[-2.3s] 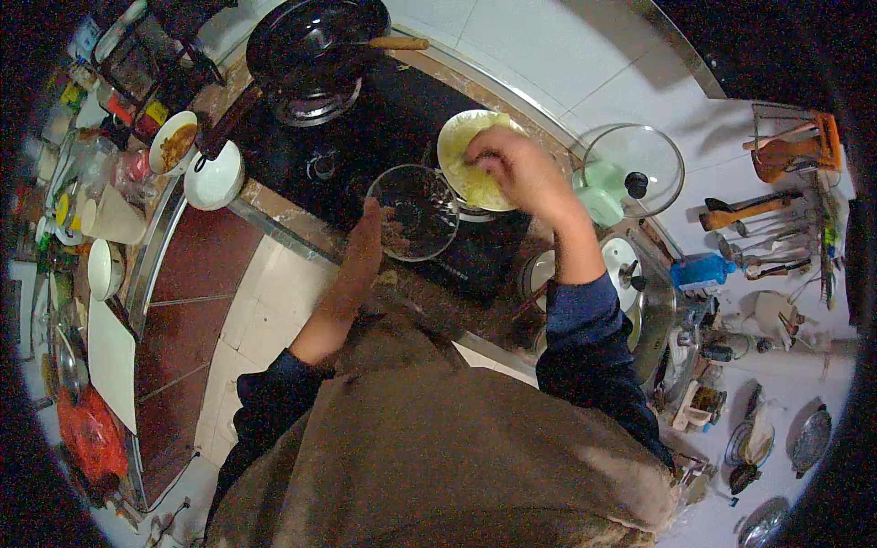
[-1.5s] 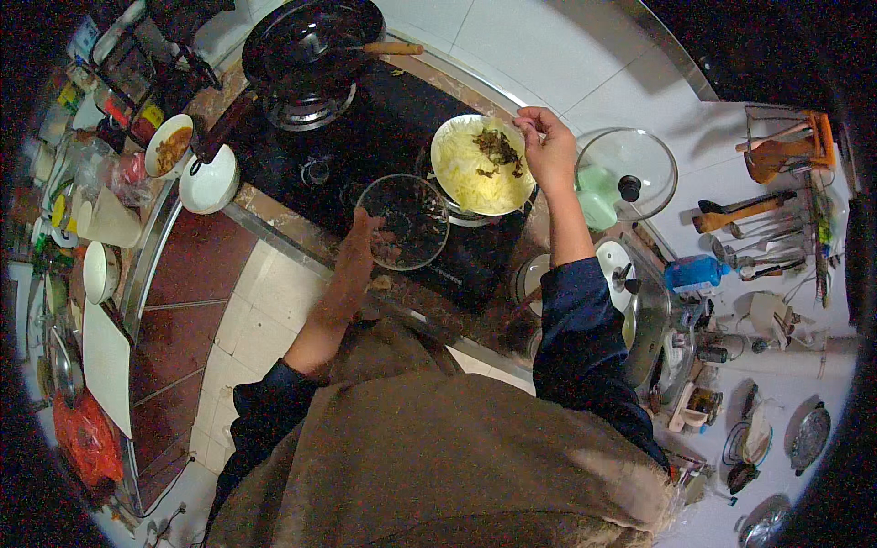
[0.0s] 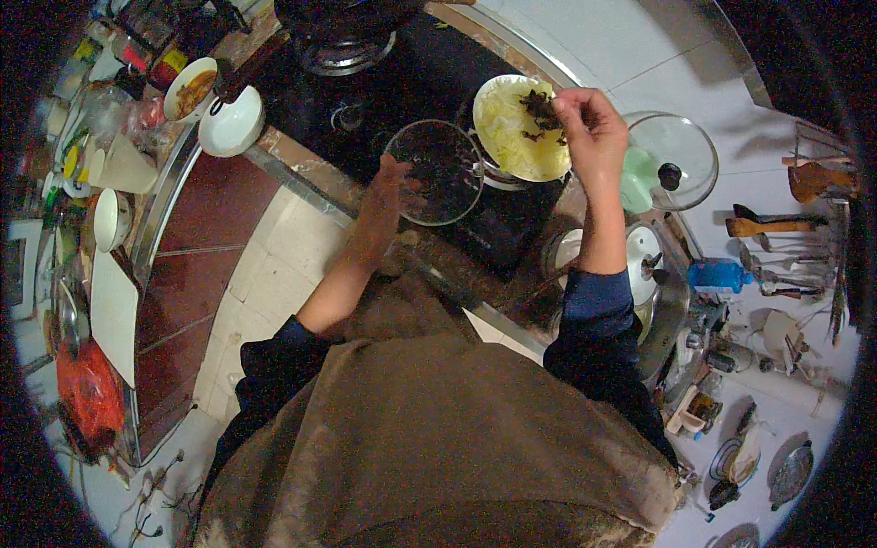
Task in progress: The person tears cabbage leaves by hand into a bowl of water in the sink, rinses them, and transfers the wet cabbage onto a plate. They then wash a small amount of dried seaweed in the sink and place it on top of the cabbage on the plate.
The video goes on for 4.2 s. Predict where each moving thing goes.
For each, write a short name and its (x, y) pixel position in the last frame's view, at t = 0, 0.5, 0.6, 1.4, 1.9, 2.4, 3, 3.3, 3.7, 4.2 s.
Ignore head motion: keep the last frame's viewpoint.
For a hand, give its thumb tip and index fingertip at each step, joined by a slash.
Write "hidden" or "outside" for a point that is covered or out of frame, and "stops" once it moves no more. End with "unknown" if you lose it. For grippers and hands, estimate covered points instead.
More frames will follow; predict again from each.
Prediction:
clear glass bowl: (433, 171) (433, 173) (430, 174) (377, 190) (412, 239) (464, 226) (471, 214) (460, 225) stops
left hand: (384, 160)/(412, 169) (386, 164)/(409, 169) (384, 164)/(408, 170) (351, 193)/(366, 189) (380, 234)/(390, 226) (443, 224)/(434, 225) (462, 235)/(464, 221) (451, 237)/(422, 215) (338, 255)/(321, 234) (162, 322)/(159, 312)
right hand: (561, 105)/(562, 100) (576, 96)/(573, 90) (574, 94)/(568, 87) (595, 102)/(579, 91) (584, 141)/(580, 122) (583, 197)/(575, 181) (550, 203)/(541, 189) (518, 195)/(505, 184) (401, 233)/(394, 213) (213, 241)/(197, 222)

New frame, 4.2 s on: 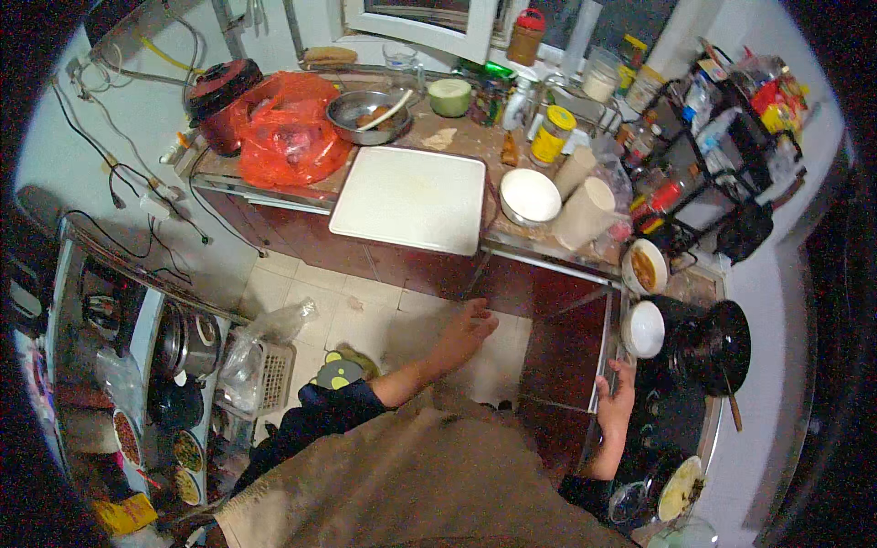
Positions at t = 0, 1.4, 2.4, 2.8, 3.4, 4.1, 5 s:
pale green onion stalk: (386, 111) (375, 111) (387, 89) (432, 125) (482, 155) (449, 154) (420, 190)
left hand: (493, 322)/(484, 302) (355, 132)/(357, 122) (350, 106)/(346, 100) (398, 156)/(391, 151) (451, 189)/(443, 188) (416, 196)/(413, 194) (392, 216)/(389, 212)
right hand: (601, 380)/(614, 363) (598, 230)/(582, 228) (626, 374)/(625, 367) (696, 505)/(697, 506) (694, 504)/(704, 504) (687, 510)/(700, 508) (702, 374)/(710, 367)

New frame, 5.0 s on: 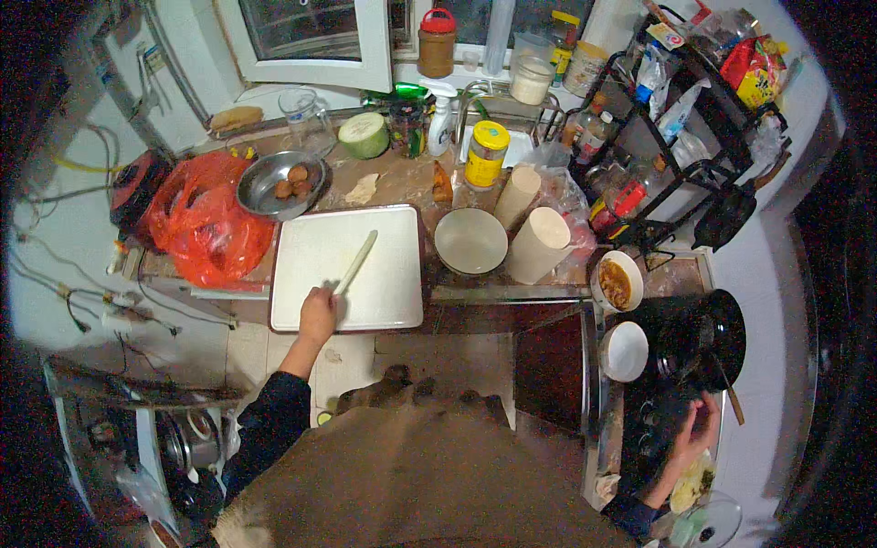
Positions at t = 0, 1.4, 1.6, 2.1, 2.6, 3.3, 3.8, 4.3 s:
left hand: (335, 298)/(331, 293) (431, 309)/(423, 278) (447, 320)/(452, 286) (495, 342)/(500, 312) (478, 393)/(479, 364) (547, 508)/(559, 495) (547, 536)/(559, 527) outside
right hand: (694, 406)/(702, 396) (615, 506)/(626, 497) (610, 524)/(617, 517) outside outside outside outside outside

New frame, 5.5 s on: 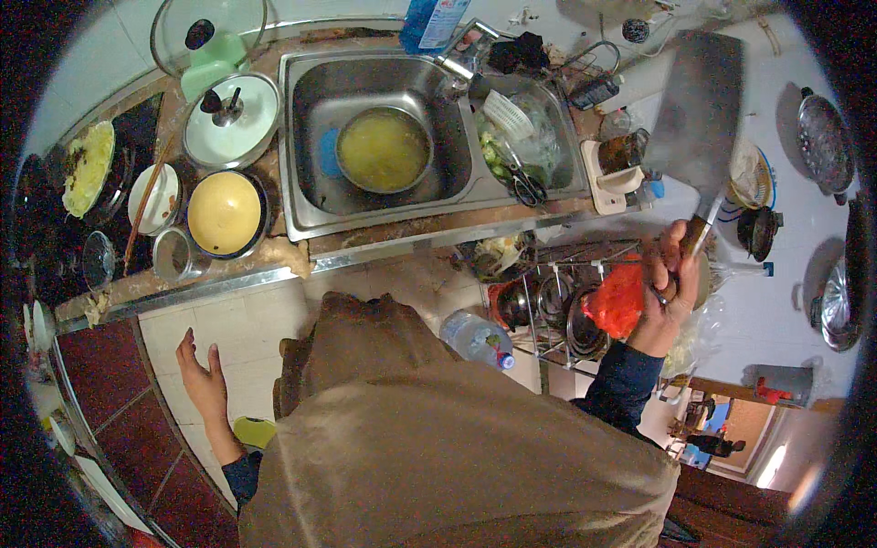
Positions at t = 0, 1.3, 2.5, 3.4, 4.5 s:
steel cleaver: (696, 144) (94, 438) (103, 491) (109, 506) (91, 475)
left hand: (210, 348)/(190, 330) (169, 513)/(162, 517) (126, 502)/(124, 502) (133, 511)/(133, 511) (124, 504)/(116, 499)
right hand: (689, 261)/(681, 227) (102, 449)/(102, 440) (98, 489)/(95, 478) (105, 495)/(102, 487) (87, 471)/(85, 463)

